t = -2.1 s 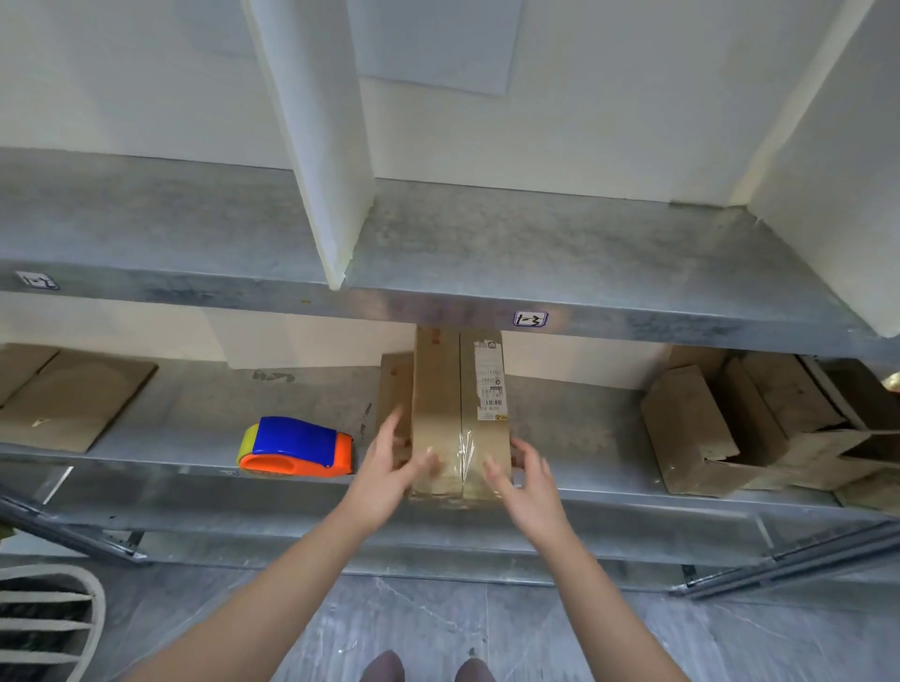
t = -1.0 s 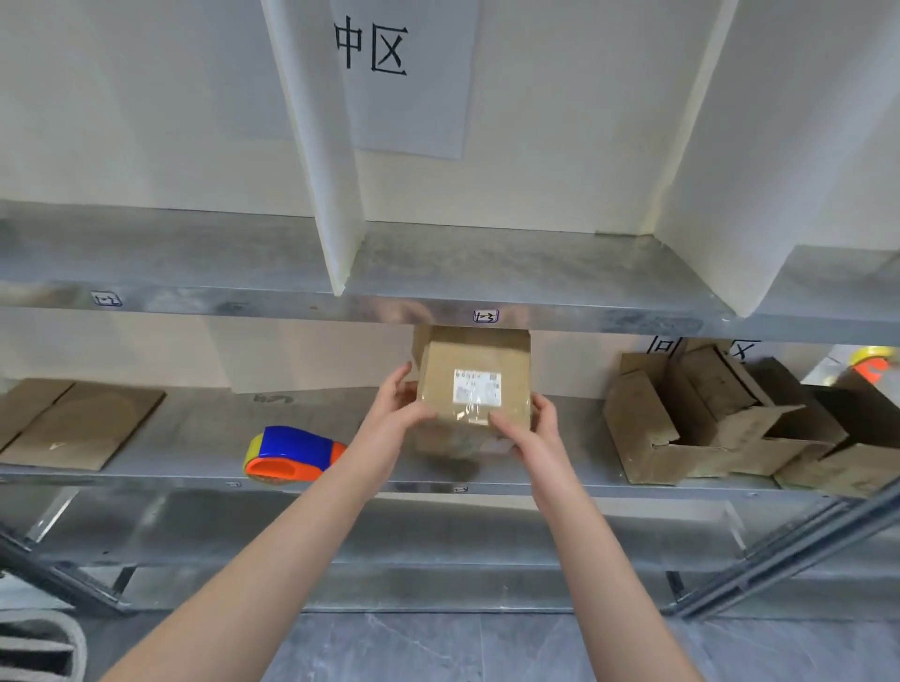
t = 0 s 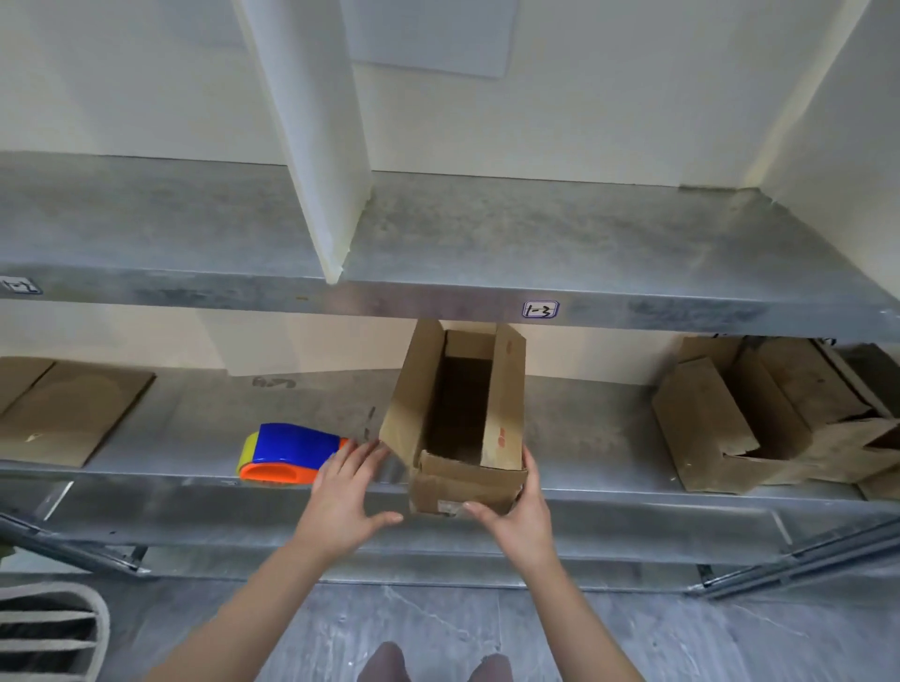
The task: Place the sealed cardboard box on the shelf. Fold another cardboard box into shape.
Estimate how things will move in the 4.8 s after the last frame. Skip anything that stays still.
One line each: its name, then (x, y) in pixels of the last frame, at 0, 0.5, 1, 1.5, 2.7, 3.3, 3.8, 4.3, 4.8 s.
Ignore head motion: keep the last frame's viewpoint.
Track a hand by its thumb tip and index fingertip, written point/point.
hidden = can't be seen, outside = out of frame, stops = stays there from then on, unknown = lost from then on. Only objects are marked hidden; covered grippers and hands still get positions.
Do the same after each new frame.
long cardboard box with white labels: (461, 425) (530, 423) (629, 427) (628, 440) (656, 423) stops
small cardboard box with yellow sticker: (63, 409) (63, 409) (63, 409) (63, 409) (63, 409) (63, 409) (70, 413) (90, 425) (113, 424)
left hand: (406, 506)/(384, 440) (468, 473)/(468, 401) (619, 489)/(588, 425) (663, 513)/(628, 453) (396, 618)/(408, 538) outside outside outside outside
right hand: (459, 506)/(514, 441) (553, 492)/(593, 446) (708, 505)/(734, 454) (703, 517)/(746, 475) (450, 626)/(465, 556) outside/(21, 492) (34, 451)/(72, 417) (65, 433)/(121, 411) (87, 445)/(142, 397)

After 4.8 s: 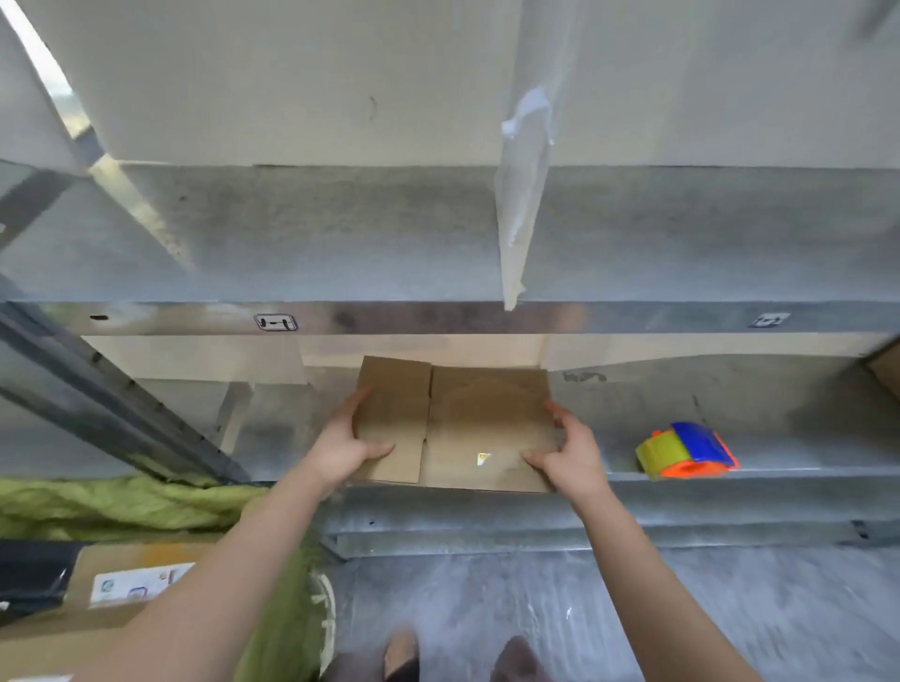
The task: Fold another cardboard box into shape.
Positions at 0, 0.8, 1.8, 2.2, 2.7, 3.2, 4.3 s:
small cardboard box with yellow sticker: (453, 426) (763, 425) (837, 419) (841, 420) (859, 414) (859, 418) (808, 438)
left hand: (394, 443)/(371, 385) (744, 464)/(679, 389) (815, 401)/(810, 388) (857, 472)/(831, 406) (871, 453)/(840, 393) (867, 428)/(841, 406) (823, 453)/(795, 414)
right hand: (522, 453)/(545, 402) (870, 474)/outside outside (898, 450)/outside outside outside (891, 450)/(873, 411)

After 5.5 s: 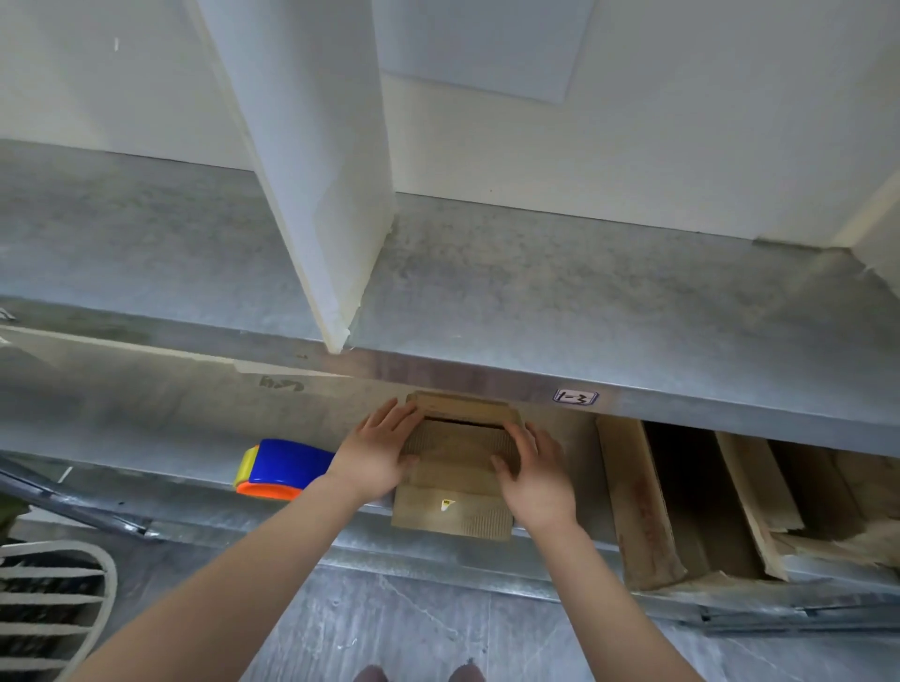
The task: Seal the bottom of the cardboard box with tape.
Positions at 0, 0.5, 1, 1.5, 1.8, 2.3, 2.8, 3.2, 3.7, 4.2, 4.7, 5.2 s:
blue and orange tape dispenser: (288, 471) (304, 477) (307, 473) (298, 478) (295, 480) (259, 465) (256, 472) (252, 479) (262, 467) (327, 437) (395, 398) (403, 412)
left hand: (415, 453)/(420, 407) (298, 496)/(304, 447) (290, 488)/(308, 443) (280, 498)/(301, 450) (278, 501)/(299, 452) (244, 487)/(263, 440) (231, 491)/(258, 447) (225, 501)/(252, 451) (232, 496)/(256, 439) (292, 469)/(316, 404) (388, 420)/(393, 386) (382, 427)/(388, 412)
right hand: (497, 454)/(508, 422) (371, 488)/(375, 452) (352, 507)/(365, 473) (359, 504)/(372, 471) (354, 505)/(368, 471) (348, 497)/(369, 461) (330, 483)/(329, 450) (340, 485)/(333, 478) (348, 491)/(345, 486) (510, 484)/(510, 482) (544, 437)/(539, 441) (533, 440)/(525, 442)

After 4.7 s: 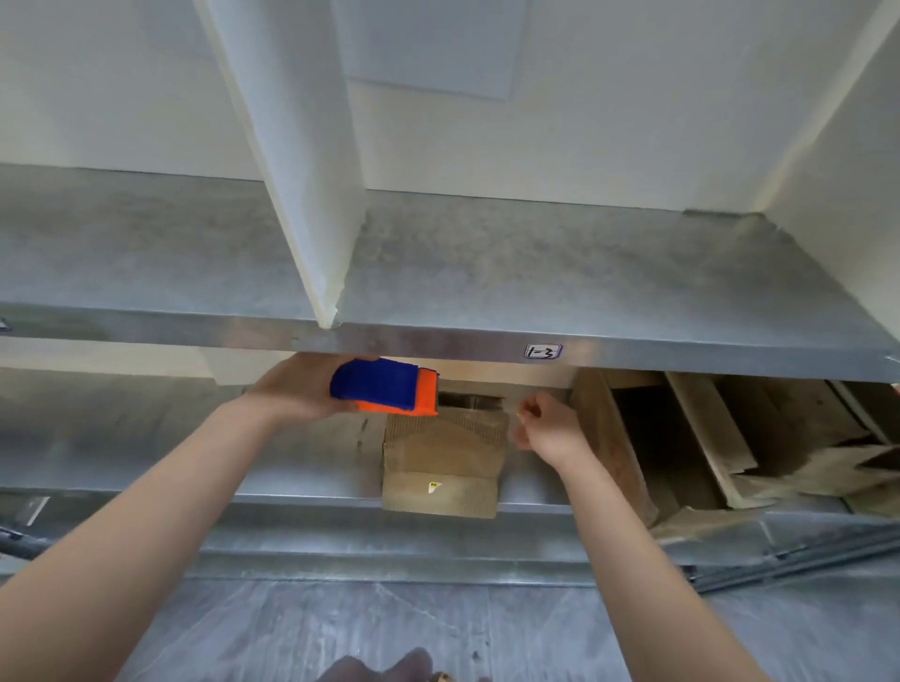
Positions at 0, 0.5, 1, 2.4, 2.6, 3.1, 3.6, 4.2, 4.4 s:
small cardboard box with yellow sticker: (444, 450) (444, 450) (444, 450) (444, 450) (346, 444) (341, 441) (327, 449) stops
blue and orange tape dispenser: (380, 385) (388, 400) (352, 405) (291, 403) (282, 402) (272, 403) (240, 412) (188, 417) (158, 420)
left hand: (375, 407)/(377, 374) (369, 418)/(374, 402) (340, 427)/(354, 399) (278, 422)/(288, 389) (271, 422)/(285, 381) (261, 427)/(279, 384) (229, 434)/(247, 383) (164, 448)/(185, 393) (128, 449)/(155, 396)
right hand: (522, 412)/(518, 415) (513, 418)/(506, 420) (481, 416)/(472, 417) (425, 435)/(418, 430) (406, 448)/(411, 405) (361, 448)/(394, 400) (354, 456)/(387, 408) stops

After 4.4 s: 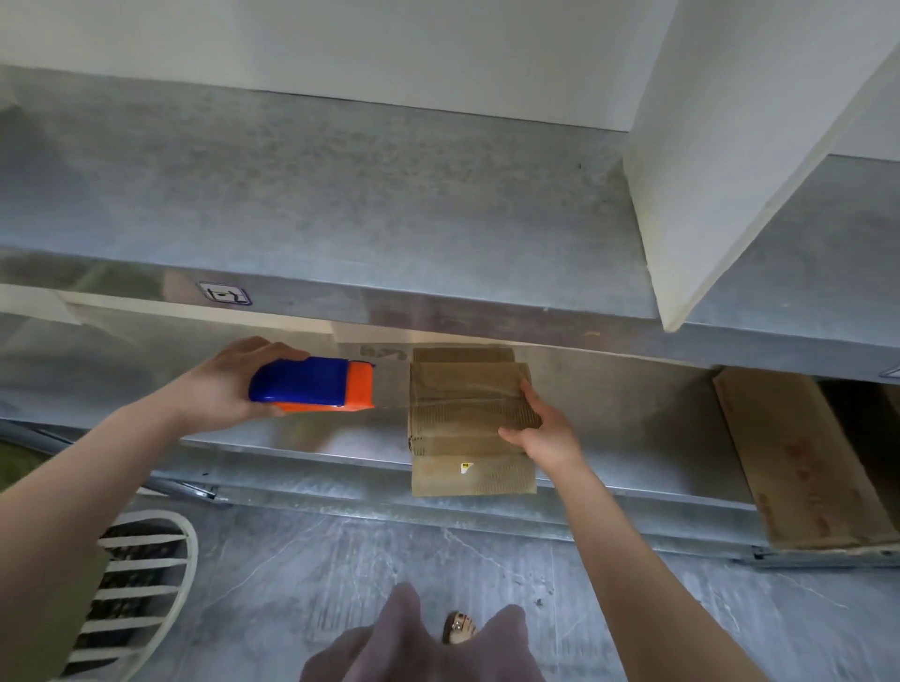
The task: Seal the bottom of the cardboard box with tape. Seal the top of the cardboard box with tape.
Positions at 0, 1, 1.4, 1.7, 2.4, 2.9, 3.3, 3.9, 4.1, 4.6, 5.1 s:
small cardboard box with yellow sticker: (471, 418) (463, 415) (463, 416) (465, 416) (464, 422) (473, 414) (475, 423) (501, 437) (503, 437) (490, 420) (485, 395)
blue and orange tape dispenser: (308, 385) (360, 400) (370, 387) (363, 389) (346, 385) stops
left hand: (281, 413)/(303, 359) (344, 417)/(353, 373) (367, 406)/(366, 370) (351, 403)/(364, 366) (440, 420)/(437, 367) (450, 431)/(456, 397) (430, 425)/(415, 381) (446, 437)/(439, 378) (461, 458)/(469, 395) (461, 473)/(455, 425) (456, 437)/(456, 401)
right hand: (498, 430)/(522, 378) (491, 432)/(522, 384) (494, 433)/(525, 386) (494, 432)/(526, 385) (493, 419)/(509, 374) (478, 434)/(484, 393) (505, 426)/(514, 390) (521, 431)/(545, 392) (514, 437)/(552, 404) (501, 428)/(515, 397) (502, 447)/(510, 398)

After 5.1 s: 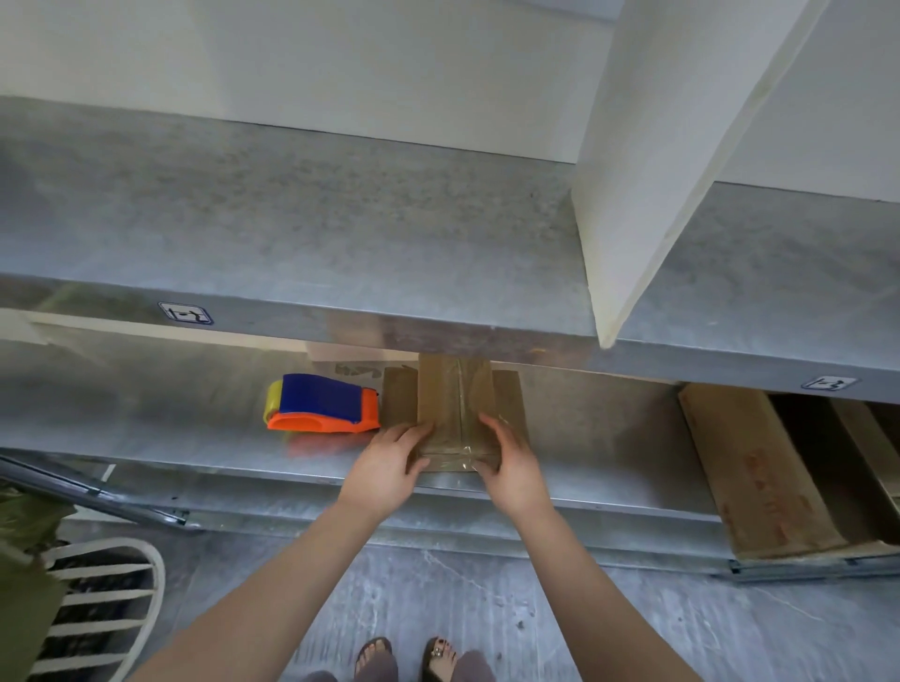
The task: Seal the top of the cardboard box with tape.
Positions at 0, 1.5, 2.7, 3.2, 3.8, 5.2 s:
blue and orange tape dispenser: (322, 405) (327, 412) (331, 418) (368, 440) (322, 446) (316, 454)
left hand: (428, 454)/(429, 418) (310, 428)/(329, 389) (274, 432)/(329, 390) (329, 470)/(371, 420) (286, 477)/(321, 423) (288, 483)/(314, 429)
right hand: (473, 464)/(482, 415) (359, 442)/(371, 406) (409, 423)/(404, 414) (520, 452)/(523, 462) (528, 450)/(530, 459) (454, 457)/(468, 412)

